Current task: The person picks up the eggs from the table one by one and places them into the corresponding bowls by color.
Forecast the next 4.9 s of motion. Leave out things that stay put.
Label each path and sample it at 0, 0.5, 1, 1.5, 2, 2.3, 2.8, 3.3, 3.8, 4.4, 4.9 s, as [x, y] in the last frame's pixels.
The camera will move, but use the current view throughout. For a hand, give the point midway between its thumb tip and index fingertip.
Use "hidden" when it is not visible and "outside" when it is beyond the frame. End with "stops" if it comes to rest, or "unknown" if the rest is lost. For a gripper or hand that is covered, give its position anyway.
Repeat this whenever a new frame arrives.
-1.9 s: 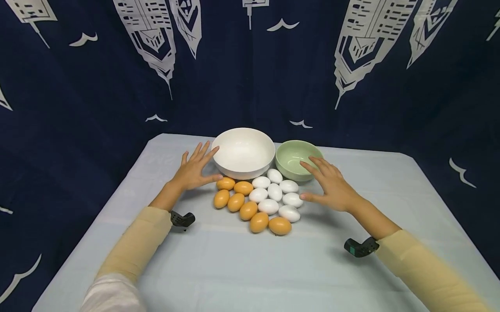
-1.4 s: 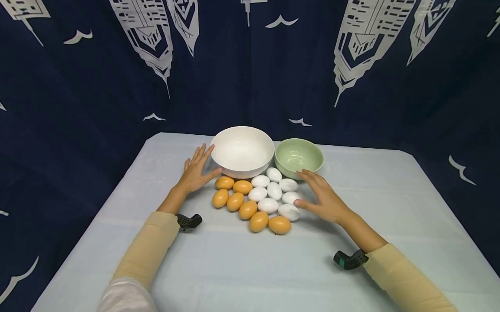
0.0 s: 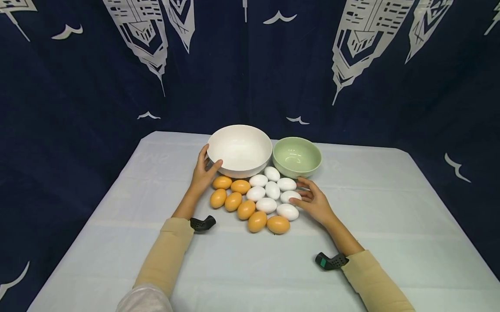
white egg: [291, 197] [290, 197] [293, 196] [298, 191] [296, 181] [293, 175] [284, 164] [273, 154] [260, 148] [246, 145] [237, 147]
right hand: [300, 189] [299, 189] [300, 190] [304, 189] [302, 180] [298, 173] [290, 161] [278, 152] [265, 146] [250, 143] [241, 145]

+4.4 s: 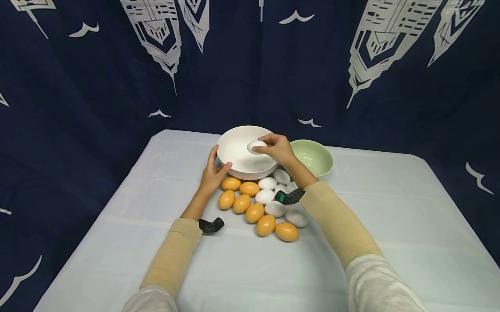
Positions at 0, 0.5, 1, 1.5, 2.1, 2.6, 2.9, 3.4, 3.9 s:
white egg: [258, 147] [248, 149] [247, 159] [249, 164] stops
right hand: [261, 145] [252, 146] [249, 157] [250, 165] [249, 162] [255, 154] [263, 153] [275, 160] [286, 172]

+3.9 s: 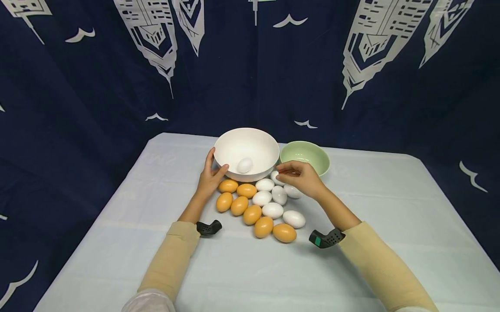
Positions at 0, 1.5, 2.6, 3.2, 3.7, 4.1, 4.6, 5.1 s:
white egg: [294, 219] [294, 219] [293, 218] [294, 214] [293, 202] [290, 192] [285, 181] [279, 172]
right hand: [282, 173] [299, 210] [299, 216] [299, 211] [298, 200] [295, 189] [290, 178] [283, 168]

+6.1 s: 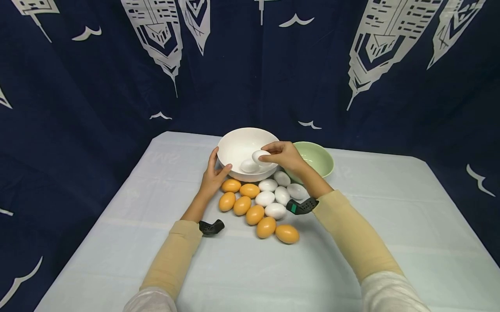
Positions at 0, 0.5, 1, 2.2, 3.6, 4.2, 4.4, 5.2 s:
white egg: [262, 158] [253, 159] [251, 164] [249, 168] [257, 164] stops
right hand: [266, 155] [256, 155] [253, 162] [255, 167] [275, 161] [289, 173] [294, 176] [311, 187]

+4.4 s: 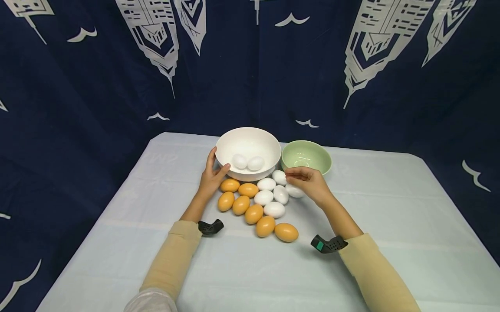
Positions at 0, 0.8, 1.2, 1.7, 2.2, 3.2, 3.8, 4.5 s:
white egg: [295, 191] [295, 191] [295, 191] [295, 191] [295, 189] [295, 184] [292, 172] [279, 161]
right hand: [292, 175] [309, 186] [308, 190] [302, 190] [301, 190] [302, 185] [300, 173] [286, 161]

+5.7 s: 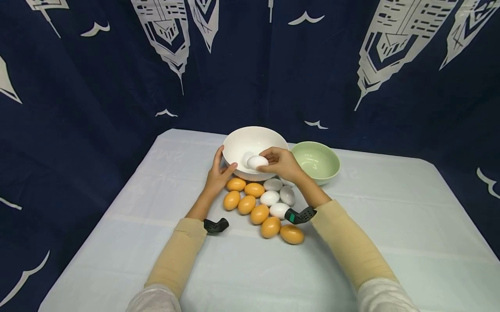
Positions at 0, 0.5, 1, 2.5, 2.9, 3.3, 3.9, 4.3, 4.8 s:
right hand: [264, 163] [261, 166] [259, 169] [279, 159] [287, 163] [293, 172] [296, 186] [296, 191] [293, 192]

